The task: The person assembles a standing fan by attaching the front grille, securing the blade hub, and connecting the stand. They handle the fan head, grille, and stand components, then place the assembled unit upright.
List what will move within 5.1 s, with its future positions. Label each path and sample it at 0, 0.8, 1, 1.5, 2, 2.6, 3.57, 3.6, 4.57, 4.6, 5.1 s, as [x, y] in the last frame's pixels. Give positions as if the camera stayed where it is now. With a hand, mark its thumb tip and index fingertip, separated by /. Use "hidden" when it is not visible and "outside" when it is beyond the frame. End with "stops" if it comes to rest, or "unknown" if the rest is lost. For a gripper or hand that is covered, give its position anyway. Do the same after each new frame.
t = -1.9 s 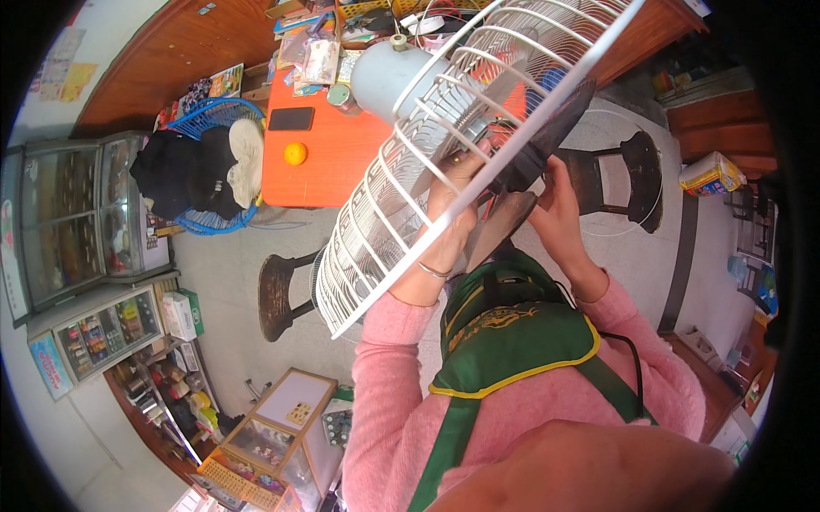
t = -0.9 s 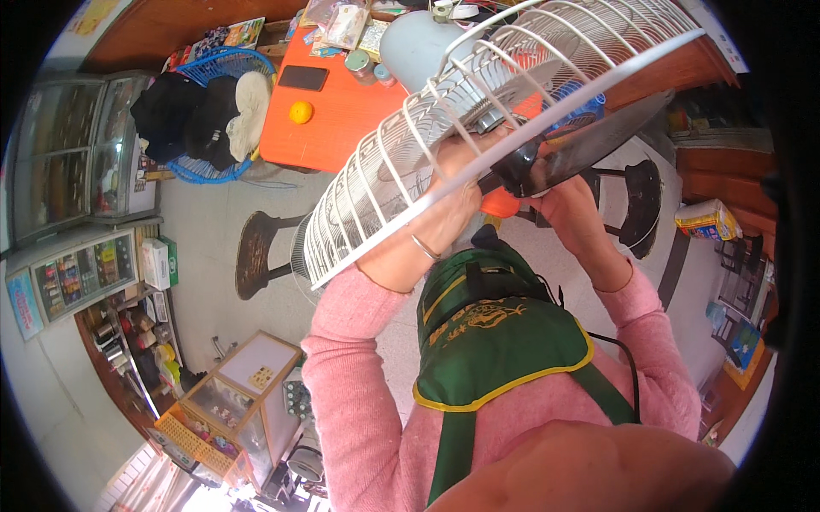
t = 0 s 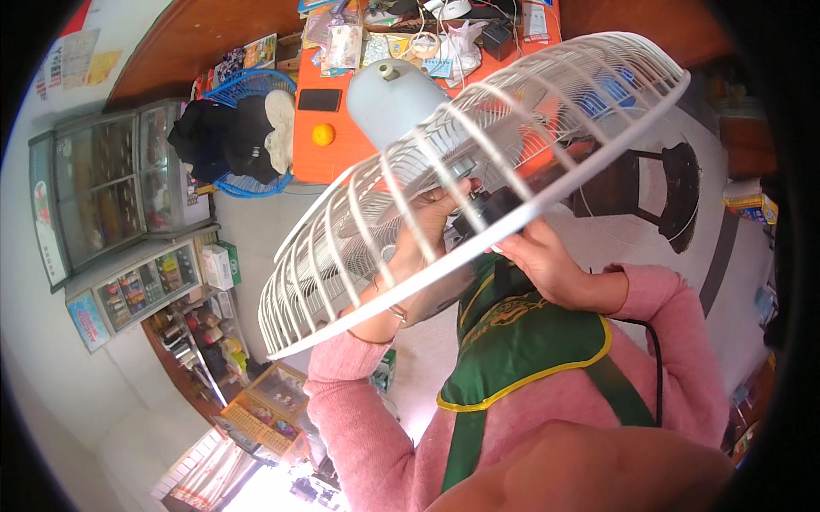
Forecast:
dark fan blade with black hub: [493, 210] [488, 214] [487, 212] [489, 214] [487, 210] [474, 193] [485, 172] [485, 171] [502, 175] stops
white blade locking cap: hidden hidden hidden hidden hidden [495, 217] [505, 198] [505, 198] [522, 195] stops
left hand: [461, 179]/[471, 178] [455, 188]/[468, 189] [411, 243]/[417, 221] [318, 344]/[243, 276] [297, 321]/[278, 289] [300, 291]/[238, 242] [476, 202]/[453, 166] [477, 201]/[455, 167] [498, 204]/[476, 175] stops
right hand: [494, 231]/[492, 203] [476, 245]/[479, 212] [476, 242]/[481, 210] [472, 248]/[486, 211] [475, 239]/[490, 207] [472, 242]/[511, 171] [494, 211]/[519, 183] [494, 212]/[518, 186] [525, 193]/[535, 189] [525, 193]/[535, 188] [510, 203]/[526, 193]

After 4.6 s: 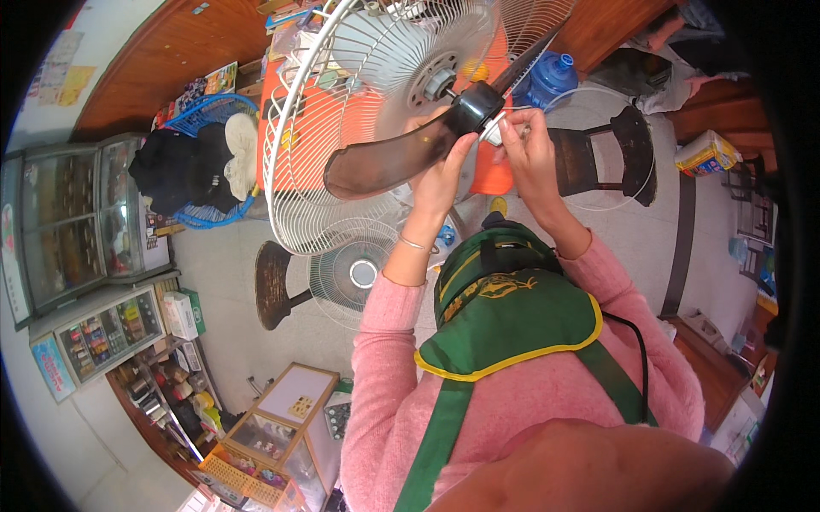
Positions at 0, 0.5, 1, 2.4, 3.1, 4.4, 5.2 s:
right hand: [499, 124]/[506, 123] [485, 143]/[500, 124] [491, 138]/[500, 124] [488, 142]/[494, 122] [484, 142]/[496, 118] stops

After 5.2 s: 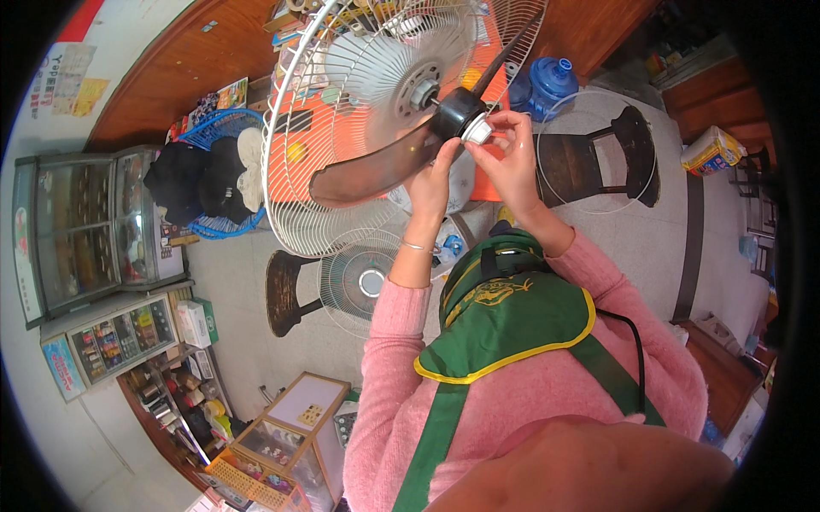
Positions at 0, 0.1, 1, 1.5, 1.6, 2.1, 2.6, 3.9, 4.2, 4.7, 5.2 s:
dark fan blade with black hub: [459, 115] [459, 115] [458, 117] [459, 116] [458, 117] [457, 115] [455, 116] [450, 117] [447, 119] [441, 118] [433, 116]
white blade locking cap: [478, 131] [478, 130] [478, 133] [477, 132] [477, 132] [475, 131] [475, 130] [471, 129] [466, 131] [461, 130] [452, 131]
left hand: [459, 140]/[434, 125] [460, 141]/[434, 126] [461, 143]/[434, 124] [458, 143]/[432, 124] [458, 143]/[433, 123] [454, 141]/[431, 123] [448, 142]/[434, 130] [441, 144]/[422, 125] [440, 144]/[425, 131] [435, 142]/[418, 126] [429, 142]/[411, 123]
right hand: [472, 142]/[494, 118] [468, 141]/[490, 118] [473, 147]/[487, 124] [472, 147]/[487, 125] [473, 147]/[491, 125] [473, 144]/[486, 122] [474, 138]/[481, 138] [468, 134]/[477, 139] [471, 134]/[477, 141] [474, 126]/[478, 133] [454, 140]/[470, 137]

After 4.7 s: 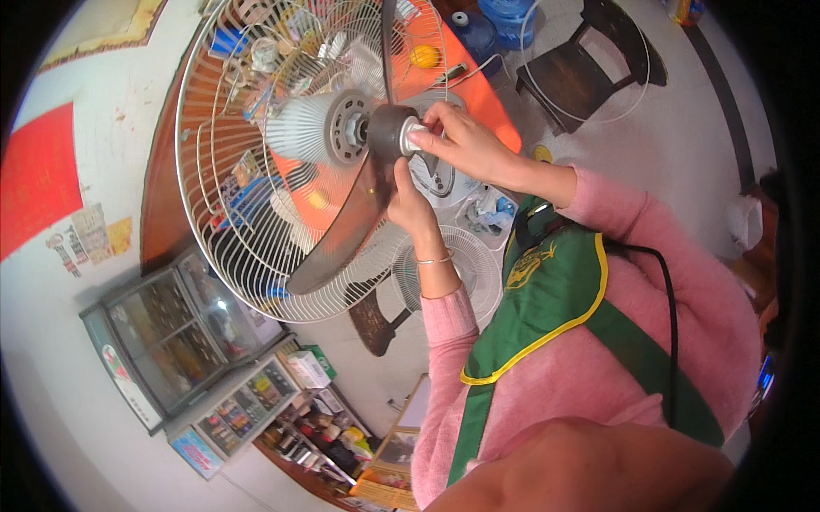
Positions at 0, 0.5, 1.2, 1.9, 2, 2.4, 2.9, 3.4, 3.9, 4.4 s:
right hand: [418, 127]/[432, 125] [410, 150]/[429, 132] [410, 144]/[426, 137] [407, 142]/[423, 134] [411, 136]/[424, 130] [414, 133]/[428, 133] [409, 144]/[424, 132] [408, 139]/[428, 134] [407, 152]/[426, 129] [407, 151]/[428, 137]

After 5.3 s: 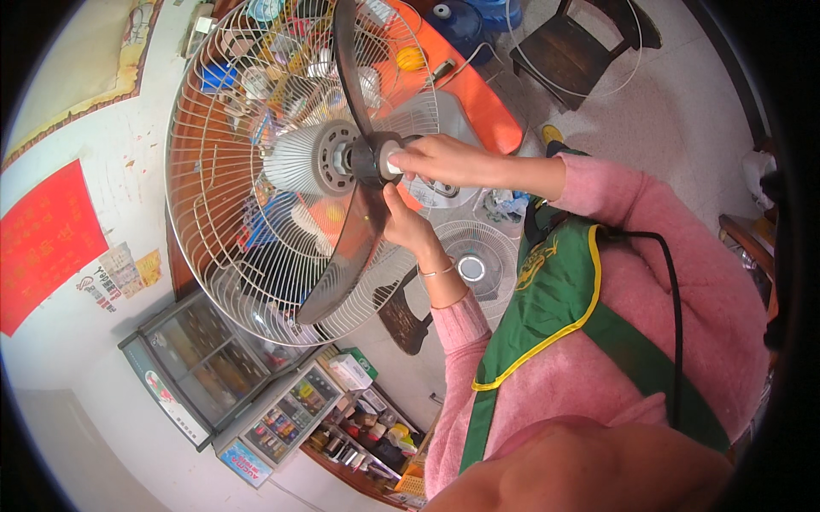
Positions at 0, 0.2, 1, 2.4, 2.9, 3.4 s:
dark fan blade with black hub: [375, 159] [374, 159] [377, 157] [384, 151] [386, 146] [397, 139]
left hand: [385, 184]/[366, 177] [385, 183]/[365, 178] [389, 183]/[365, 176] [385, 183]/[378, 174] [392, 175]/[382, 170] [399, 174]/[387, 167]
right hand: [394, 169]/[411, 165] [401, 178]/[412, 143] [400, 174]/[418, 146] [389, 170]/[420, 180] [400, 165]/[426, 154] [410, 161]/[422, 144]

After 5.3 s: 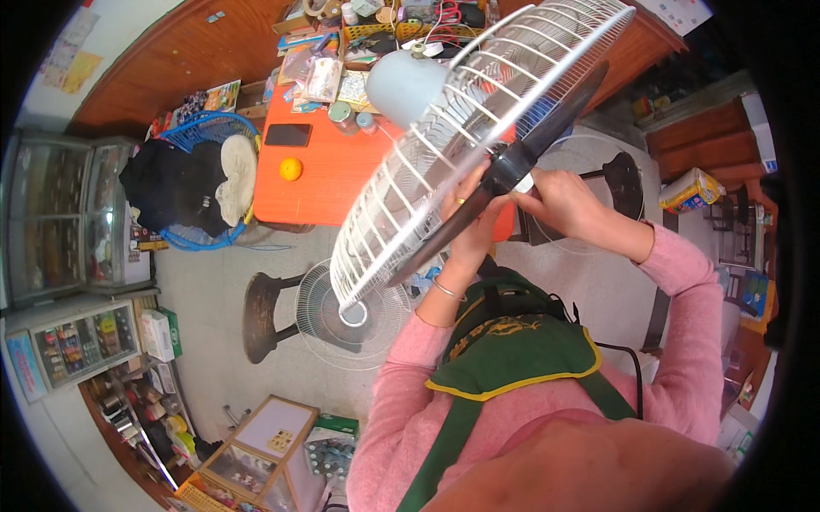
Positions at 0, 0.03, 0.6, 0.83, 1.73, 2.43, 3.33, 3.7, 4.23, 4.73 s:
fan head with white rear grille: [468, 134] [465, 133] [445, 125] [445, 125] [445, 125] [445, 125] [445, 125] [445, 125] [445, 125] hidden
dark fan blade with black hub: [507, 169] [505, 170] [487, 163] [490, 163] [487, 164] [487, 164] [487, 164] [487, 164] [487, 164] hidden
round white front grille: [352, 312] [352, 312] [352, 312] [352, 312] [352, 312] [352, 312] [352, 312] [354, 305] [354, 311] [379, 383]
left hand: [508, 196]/[484, 167] [506, 196]/[480, 166] [472, 255]/[456, 232] [473, 280]/[469, 263] [346, 304]/[319, 297] [363, 298]/[332, 302] [433, 328]/[431, 328] [408, 330]/[412, 336] [402, 333]/[397, 337] [419, 411]/[417, 406]
right hand: [516, 199]/[536, 190] [515, 201]/[534, 190] [517, 193]/[520, 148] [526, 190]/[535, 145] [553, 232]/[559, 210] [564, 160]/[574, 175] [494, 291]/[501, 297] [504, 311]/[509, 311] [491, 304]/[493, 304] [445, 353]/[418, 363]

